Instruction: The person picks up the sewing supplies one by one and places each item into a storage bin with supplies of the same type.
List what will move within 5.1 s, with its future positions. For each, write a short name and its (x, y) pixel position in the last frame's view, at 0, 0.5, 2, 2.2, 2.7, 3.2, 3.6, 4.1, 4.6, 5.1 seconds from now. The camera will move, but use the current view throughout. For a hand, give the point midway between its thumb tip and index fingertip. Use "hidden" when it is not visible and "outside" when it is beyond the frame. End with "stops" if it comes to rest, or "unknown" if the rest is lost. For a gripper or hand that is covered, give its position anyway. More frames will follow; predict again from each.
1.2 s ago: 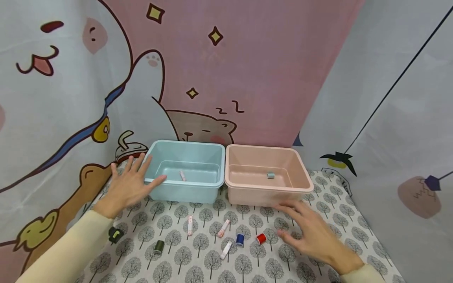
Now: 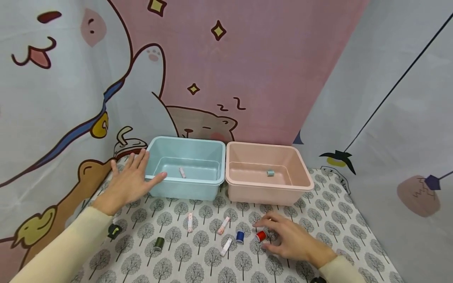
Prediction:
red thread spool: (261, 235) (261, 236) (268, 210) (268, 203) (271, 184) (272, 165) (272, 157) (270, 151) (267, 148) (261, 173)
right hand: (262, 237) (262, 239) (270, 214) (272, 206) (275, 187) (275, 167) (275, 159) (273, 152) stops

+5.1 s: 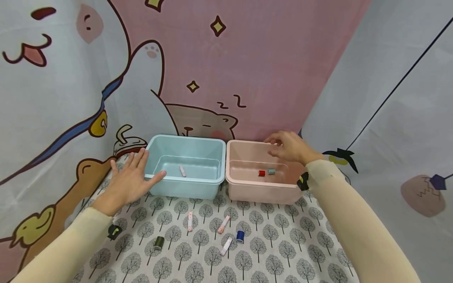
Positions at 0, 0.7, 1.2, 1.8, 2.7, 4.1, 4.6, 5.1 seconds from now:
right hand: (272, 148) (276, 153) (278, 167) (276, 191) (260, 220) (242, 243) (243, 244) (246, 239)

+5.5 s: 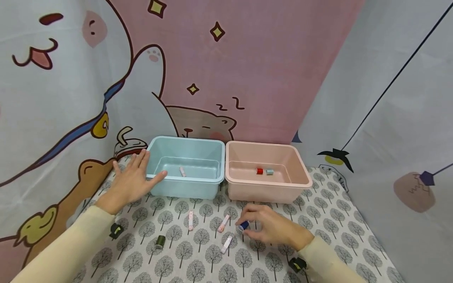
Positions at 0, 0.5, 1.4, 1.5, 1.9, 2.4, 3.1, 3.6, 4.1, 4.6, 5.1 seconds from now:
blue thread spool: (243, 226) (246, 217) (252, 199) (253, 195) (256, 185) (256, 174) (256, 160) (255, 151) (255, 147) (256, 145) (254, 155)
right hand: (245, 231) (246, 222) (252, 202) (253, 199) (255, 188) (257, 178) (257, 162) (255, 153) (256, 150) stops

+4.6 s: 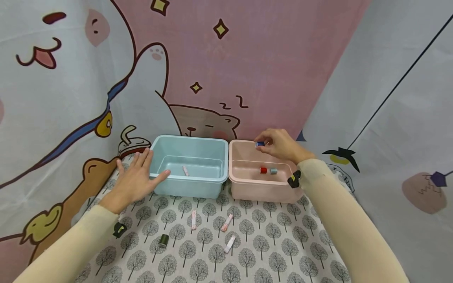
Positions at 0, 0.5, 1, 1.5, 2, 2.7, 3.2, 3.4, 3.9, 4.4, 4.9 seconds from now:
blue thread spool: (260, 144) (258, 155) (249, 171) stops
right hand: (261, 147) (262, 147) (264, 147) (264, 152) (264, 161) (261, 183) (254, 200) (250, 210) (245, 223) (239, 238) (233, 248)

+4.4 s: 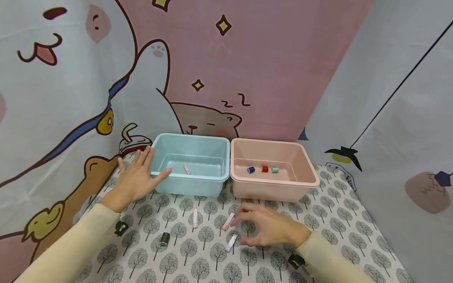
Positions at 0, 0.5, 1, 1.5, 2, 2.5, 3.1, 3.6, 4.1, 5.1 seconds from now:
small white-pink clip: (231, 242) (231, 242) (231, 242) (231, 246) (230, 248) (229, 247) (228, 236) (227, 215) (224, 197) (219, 166)
right hand: (240, 237) (234, 247) (233, 250) (235, 251) (235, 252) (235, 251) (232, 239) (233, 217) (230, 199) (226, 168)

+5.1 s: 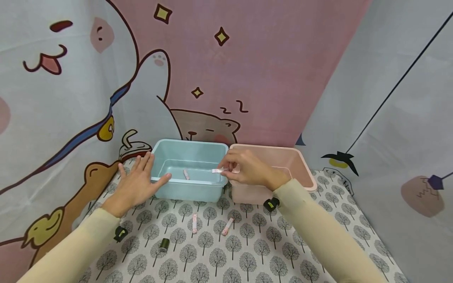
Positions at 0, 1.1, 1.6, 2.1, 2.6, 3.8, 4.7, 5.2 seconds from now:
small white-pink clip: (218, 171) (213, 149) (211, 145) (212, 170) (213, 179) stops
right hand: (225, 172) (221, 151) (218, 146) (218, 146) (218, 150) (223, 169) (228, 188) (229, 204)

